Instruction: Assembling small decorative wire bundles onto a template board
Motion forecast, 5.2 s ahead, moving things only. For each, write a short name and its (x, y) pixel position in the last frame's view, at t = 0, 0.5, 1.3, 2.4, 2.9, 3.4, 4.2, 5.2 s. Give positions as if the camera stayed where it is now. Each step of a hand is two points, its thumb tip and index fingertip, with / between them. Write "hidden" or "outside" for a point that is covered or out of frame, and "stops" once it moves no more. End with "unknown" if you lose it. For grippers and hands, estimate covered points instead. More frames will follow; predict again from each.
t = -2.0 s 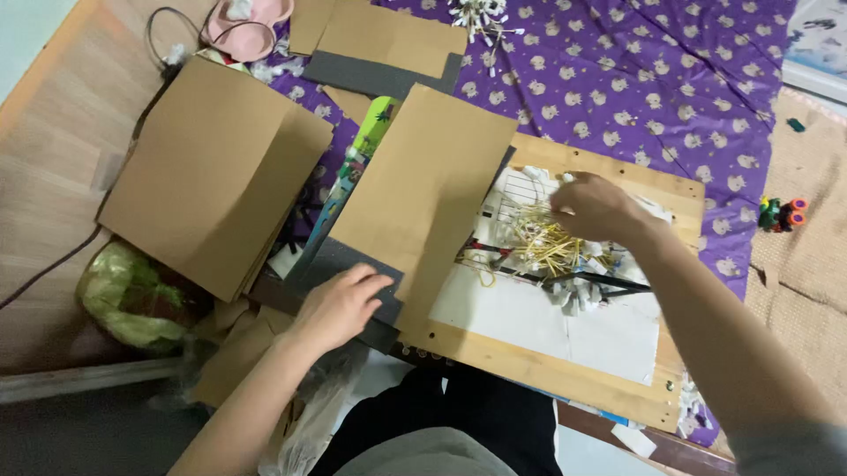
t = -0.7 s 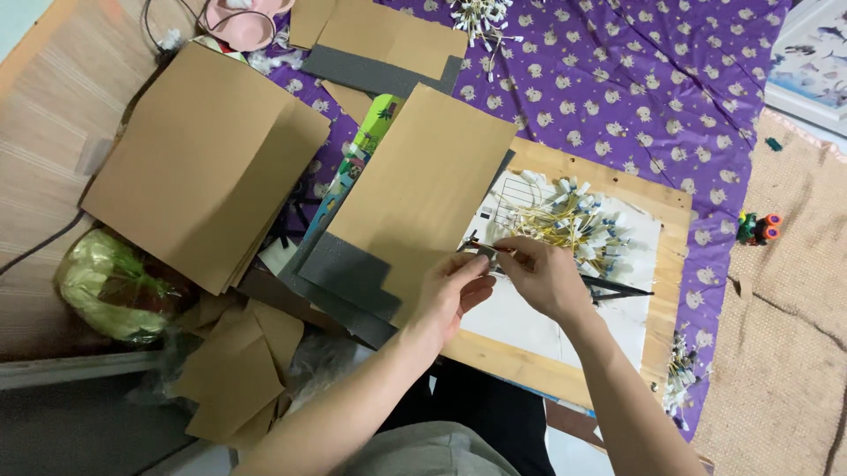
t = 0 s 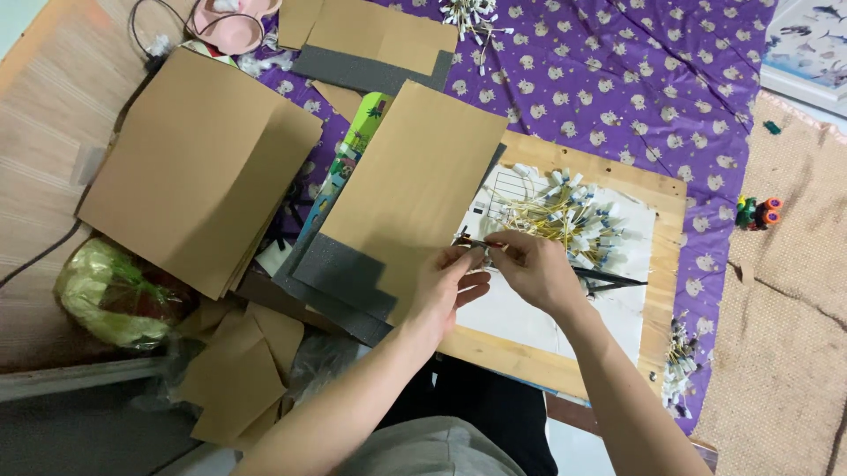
yellow wire with white connectors: (484, 245) (479, 258) (471, 267) hidden hidden hidden hidden hidden
yellow wire with white connectors: hidden hidden hidden (521, 172) (479, 243) (485, 244) (472, 252) (469, 266)
small gray foam strip: hidden hidden hidden (360, 267) (373, 261) (480, 257) (480, 245) (480, 269)
left hand: (484, 249)/(473, 254) (435, 214)/(475, 242) (480, 285)/(483, 225) (359, 284)/(369, 267) (390, 268)/(376, 258) (479, 258)/(469, 259) (434, 219)/(479, 250) (479, 290)/(473, 227)
right hand: (494, 258)/(487, 244) (490, 266)/(488, 260) (495, 271)/(494, 276) (520, 161)/(523, 158) (483, 244)/(481, 238) (494, 254)/(487, 241) (496, 256)/(498, 251) (495, 277)/(495, 281)

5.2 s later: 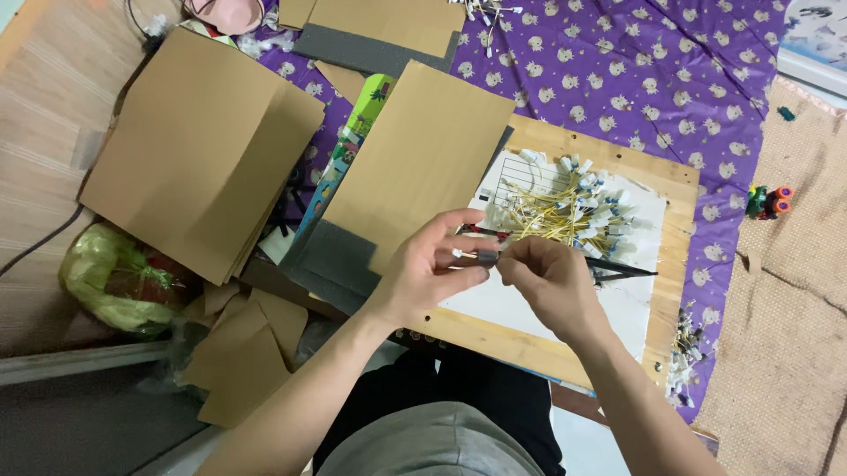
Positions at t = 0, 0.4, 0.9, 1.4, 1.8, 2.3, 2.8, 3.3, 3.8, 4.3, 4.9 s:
small gray foam strip: (487, 258) (456, 263) (456, 261) (456, 261) (456, 261) hidden hidden hidden hidden hidden hidden
yellow wire with white connectors: hidden hidden hidden hidden hidden (535, 193) (491, 228) (496, 230) (496, 230) (502, 240) (483, 231)
small gray foam strip: hidden hidden hidden (350, 268) (363, 257) (406, 216) (433, 211) (485, 241) (487, 236) (495, 223) (495, 230)
left hand: (486, 280)/(480, 215) (474, 270)/(475, 263) (361, 264)/(378, 242) (360, 277)/(348, 260) (375, 263)/(354, 250) (408, 219)/(401, 198) (436, 209)/(433, 206) (486, 244)/(480, 246) (493, 229)/(483, 238) (454, 198)/(497, 225) (467, 200)/(481, 196)
right hand: (502, 267)/(502, 271) (530, 231)/(533, 231) (524, 204)/(524, 198) (538, 192)/(543, 188) (532, 199)/(536, 196) (533, 196)/(530, 188) (491, 232)/(494, 228) (503, 235)/(496, 225) (504, 237)/(497, 228) (513, 240)/(515, 234) (510, 240)/(514, 238)

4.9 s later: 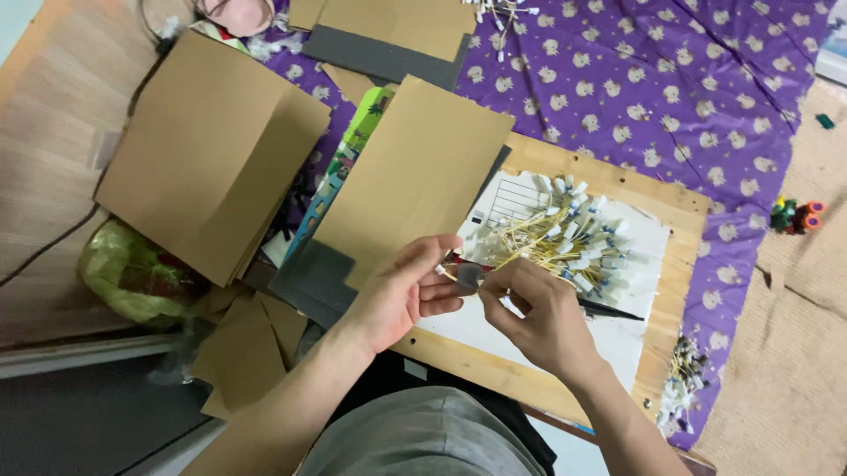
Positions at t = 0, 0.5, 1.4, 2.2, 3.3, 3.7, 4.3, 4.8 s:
yellow wire with white connectors: (457, 276) (447, 309) (454, 287) hidden hidden hidden hidden hidden
small gray foam strip: (468, 276) (456, 280) (437, 286) hidden hidden hidden hidden hidden
yellow wire with white connectors: hidden hidden (505, 247) (478, 268) (472, 277) (467, 278) (458, 285) (455, 288)
small gray foam strip: hidden hidden hidden (466, 276) (469, 264) (468, 283) (471, 287) (439, 290)
left hand: (437, 249)/(456, 241) (461, 302)/(485, 280) (340, 287)/(332, 278) (458, 284)/(452, 279) (429, 230)/(472, 264) (468, 296)/(470, 264) (472, 299)/(470, 247) (381, 268)/(389, 258)
right hand: (479, 292)/(483, 291) (475, 311)/(474, 311) (488, 254)/(490, 245) (476, 277)/(474, 266) (480, 282)/(481, 279) (482, 279)/(482, 279) (489, 292)/(486, 294) (528, 224)/(523, 228)

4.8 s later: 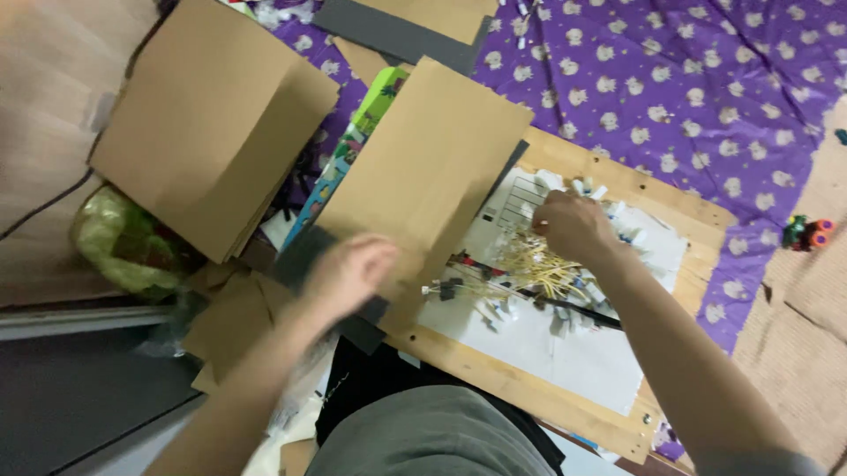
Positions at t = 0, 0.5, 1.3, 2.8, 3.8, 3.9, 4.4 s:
yellow wire with white connectors: hidden (579, 233) (490, 257) (490, 290) (484, 303) (481, 316) hidden
small gray foam strip: hidden (321, 262) (405, 249) (481, 293) (456, 304) (455, 302) (447, 295)
left hand: (389, 262)/(399, 252) (333, 274)/(317, 262) (406, 257)/(404, 243) (470, 274)/(488, 278) (486, 313)/(492, 303) (473, 306)/(478, 301) (321, 262)/(333, 238)
right hand: (544, 225)/(538, 229) (590, 234)/(583, 243) (487, 263)/(490, 263) (497, 290)/(501, 292) (507, 299)/(506, 302) (551, 239)/(538, 238) (539, 211)/(543, 211)

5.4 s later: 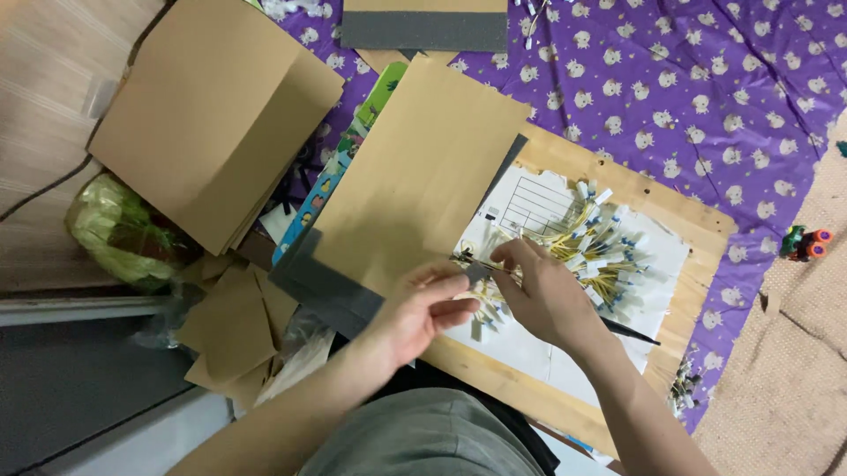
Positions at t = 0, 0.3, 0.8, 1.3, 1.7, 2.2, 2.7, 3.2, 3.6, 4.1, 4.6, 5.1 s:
yellow wire with white connectors: (492, 266) (496, 269) (498, 267) (484, 268) (493, 295) (495, 291) (472, 308) (451, 325) stops
small gray foam strip: (476, 272) (479, 274) (480, 274) (486, 267) (486, 293) (492, 286) (462, 290) (441, 294) stops
yellow wire with white connectors: hidden hidden hidden hidden hidden hidden hidden (507, 252) (571, 178) (509, 272) (488, 264) (487, 264)
small gray foam strip: hidden hidden hidden hidden hidden hidden hidden (306, 243) (303, 250) (298, 244) (473, 275) (480, 274)
left hand: (468, 284)/(462, 276) (470, 283)/(465, 281) (470, 280)/(464, 280) (485, 269)/(476, 280) (486, 272)/(495, 272) (474, 258)/(488, 243) (452, 293)/(462, 288) (302, 255)/(309, 242) (304, 259)/(312, 243) (308, 264)/(286, 246) (468, 284)/(463, 275) (485, 271)/(474, 277)
right hand: (497, 276)/(495, 261) (499, 281)/(496, 274) (498, 280)/(501, 270) (503, 272)/(505, 270) (497, 285)/(505, 287) (505, 297)/(509, 292) (520, 239)/(520, 231) (507, 251)/(504, 246) (572, 197)/(563, 167) (497, 270)/(494, 264) (496, 274)/(494, 260) (499, 278)/(499, 262)

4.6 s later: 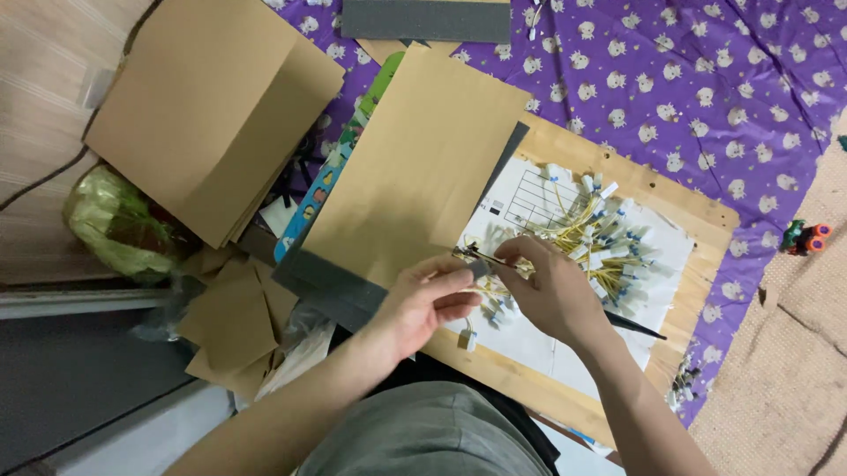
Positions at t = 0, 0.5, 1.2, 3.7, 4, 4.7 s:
yellow wire with white connectors: (492, 259) (491, 259) (488, 277) hidden hidden hidden
small gray foam strip: (478, 270) (485, 268) (488, 286) (457, 278) stops
small gray foam strip: hidden hidden hidden (417, 307) (448, 300) (458, 304)
yellow wire with white connectors: hidden hidden hidden (569, 181) (569, 181) (592, 185)
left hand: (472, 279)/(467, 270) (489, 266)/(478, 272) (483, 301)/(489, 260) (414, 312)/(406, 296) (443, 304)/(448, 272) (450, 307)/(454, 295)
right hand: (500, 269)/(498, 255) (504, 273)/(503, 257) (504, 280)/(507, 279) unknown

